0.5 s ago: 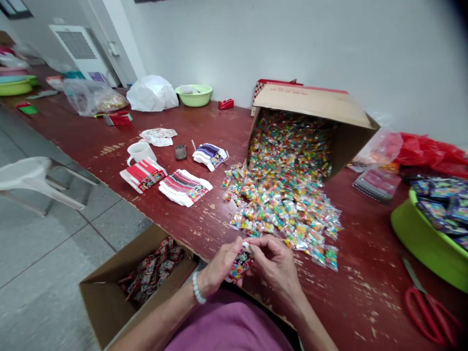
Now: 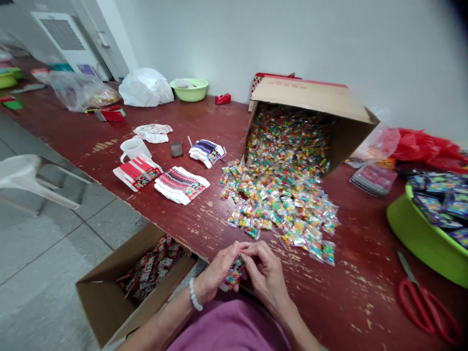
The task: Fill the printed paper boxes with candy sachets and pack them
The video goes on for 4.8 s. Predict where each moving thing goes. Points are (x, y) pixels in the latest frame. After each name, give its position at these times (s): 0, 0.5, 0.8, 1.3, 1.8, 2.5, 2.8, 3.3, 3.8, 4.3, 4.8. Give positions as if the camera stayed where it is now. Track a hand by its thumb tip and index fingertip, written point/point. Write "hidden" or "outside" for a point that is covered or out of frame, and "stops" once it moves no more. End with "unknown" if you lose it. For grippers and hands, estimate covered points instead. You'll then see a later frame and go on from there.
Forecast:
colorful printed paper box: (235, 272) (232, 259) (209, 251) (204, 233) (220, 249) (218, 254) (222, 256) (223, 256) (219, 254) (192, 256) hidden
left hand: (242, 242)/(255, 245) (235, 241)/(239, 232) (217, 246)/(212, 228) (203, 227)/(193, 224) (227, 256)/(227, 235) (221, 229)/(230, 236) (222, 226)/(238, 232) (221, 225)/(243, 228) (224, 228)/(233, 224) (190, 234)/(200, 231) (194, 196)/(186, 189)
right hand: (246, 254)/(244, 259) (246, 228)/(240, 230) (236, 219)/(232, 210) (241, 210)/(241, 213) (231, 229)/(228, 236) (229, 240)/(229, 232) (235, 238)/(233, 241) (230, 238)/(231, 242) (216, 269)/(220, 234) (202, 276)/(206, 230) (236, 242)/(233, 227)

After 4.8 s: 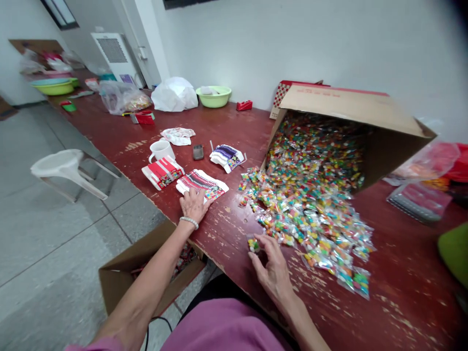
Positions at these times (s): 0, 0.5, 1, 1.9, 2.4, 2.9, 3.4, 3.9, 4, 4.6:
colorful printed paper box: hidden (223, 210) (237, 282) (250, 256) (249, 269) (243, 271) (243, 273) (229, 243) (219, 232) (225, 230)
left hand: (213, 199)/(205, 192) (219, 213)/(214, 212) (247, 301)/(252, 303) (253, 261)/(242, 233) (252, 255)/(253, 252) (242, 241)/(258, 246) (243, 243)/(259, 244) (236, 230)/(238, 221) (232, 224)/(226, 216) (228, 223)/(219, 216)
right hand: (254, 253)/(253, 237) (255, 241)/(262, 224) (246, 251)/(240, 239) (260, 246)/(264, 231) (261, 249)/(261, 241) (255, 255)/(252, 259) (255, 254)/(250, 261) (269, 240)/(264, 231) (263, 246)/(258, 233) (255, 242)/(256, 230)

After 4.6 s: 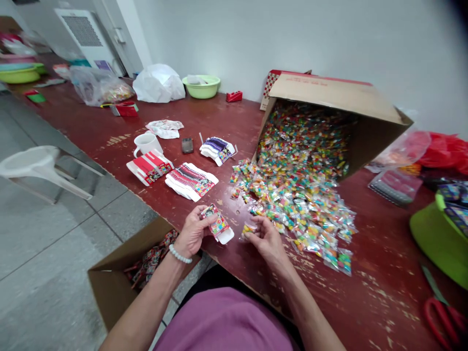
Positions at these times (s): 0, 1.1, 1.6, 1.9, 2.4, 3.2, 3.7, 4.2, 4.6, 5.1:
colorful printed paper box: (216, 223) (236, 250) (236, 254) (237, 257) (239, 259) (236, 262) (229, 257) hidden hidden hidden
left hand: (220, 216)/(211, 210) (239, 231)/(248, 234) (241, 232)/(248, 232) (240, 229)/(252, 230) (239, 230)/(257, 244) (241, 236)/(251, 250) (233, 226)/(244, 232) (176, 227)/(172, 216) (203, 194)/(195, 187) (224, 235)/(214, 231)
right hand: (247, 232)/(248, 221) (258, 236)/(257, 223) (247, 240)/(250, 227) (249, 246)/(244, 246) (246, 242)/(244, 242) (246, 245)/(240, 249) (228, 267)/(226, 233) (237, 251)/(237, 233) (241, 249)/(236, 237) (248, 234)/(251, 223)

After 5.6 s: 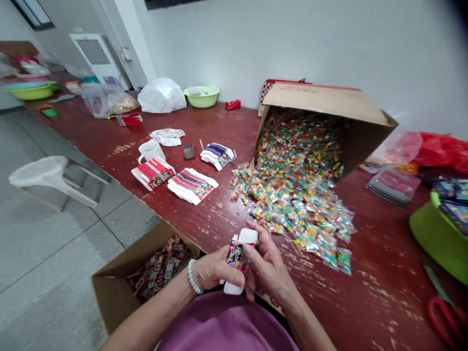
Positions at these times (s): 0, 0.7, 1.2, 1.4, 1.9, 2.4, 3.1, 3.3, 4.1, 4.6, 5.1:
colorful printed paper box: (238, 260) (243, 244) (246, 260) (244, 262) (240, 260) (241, 259) (229, 240) (226, 241) (223, 244) (241, 257) (238, 257)
clear sachet of teal and red candy: (262, 235) (262, 235) (262, 235) (262, 235) (262, 235) (262, 235) (262, 235) (259, 234) (269, 242) hidden hidden
left hand: (244, 284)/(252, 280) (247, 245)/(239, 226) (248, 248)/(244, 242) (248, 249)/(245, 243) (240, 232)/(257, 245) (241, 236)/(257, 255) (234, 233)/(231, 223) (230, 235)/(225, 219) (230, 248)/(231, 234) (250, 264)/(248, 255) (246, 244)/(252, 241)

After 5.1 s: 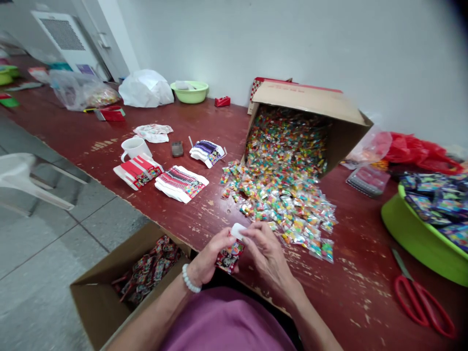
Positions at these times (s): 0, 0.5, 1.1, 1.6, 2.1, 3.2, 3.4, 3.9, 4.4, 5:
stack of flat pink patterned boxes: (181, 183) (181, 183) (181, 183) (181, 183) (181, 183) (181, 183) (181, 183) (186, 186) (196, 197) (197, 199)
left hand: (237, 240)/(244, 237) (235, 232)/(240, 234) (235, 230)/(243, 227) (235, 235)/(244, 232) (232, 231)/(243, 231) (160, 230)/(157, 221) (188, 197)/(176, 183) (200, 185)/(186, 172) (218, 219)/(212, 200) (225, 225)/(219, 216)
right hand: (247, 238)/(241, 234) (240, 241)/(238, 241) (238, 239)/(238, 241) (232, 249)/(230, 246) (235, 239)/(234, 243) (228, 250)/(229, 230) (230, 251)/(228, 235) (231, 249)/(227, 235) (231, 250)/(227, 236) (231, 222)/(233, 212)

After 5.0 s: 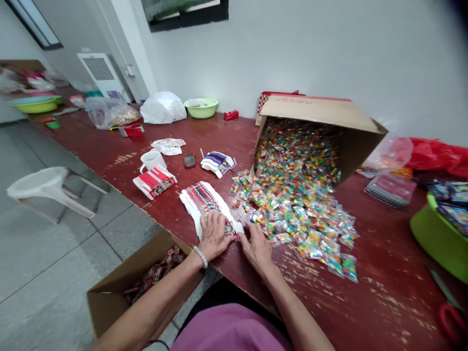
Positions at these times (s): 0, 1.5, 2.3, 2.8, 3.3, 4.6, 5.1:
colorful printed paper box: (228, 232) (243, 241) (249, 249) (248, 260) (245, 263) (238, 260) (241, 251)
left hand: (236, 235)/(230, 226) (255, 255)/(252, 245) (251, 250)/(247, 225) (252, 246)/(257, 241) (245, 235)/(262, 248) (246, 256)/(244, 247) (237, 246)/(229, 239)
right hand: (242, 232)/(244, 222) (253, 235)/(247, 234) (257, 238)/(259, 226) (258, 239)/(258, 228) (259, 248)/(256, 249) (283, 240)/(278, 230) (292, 248)/(281, 244)

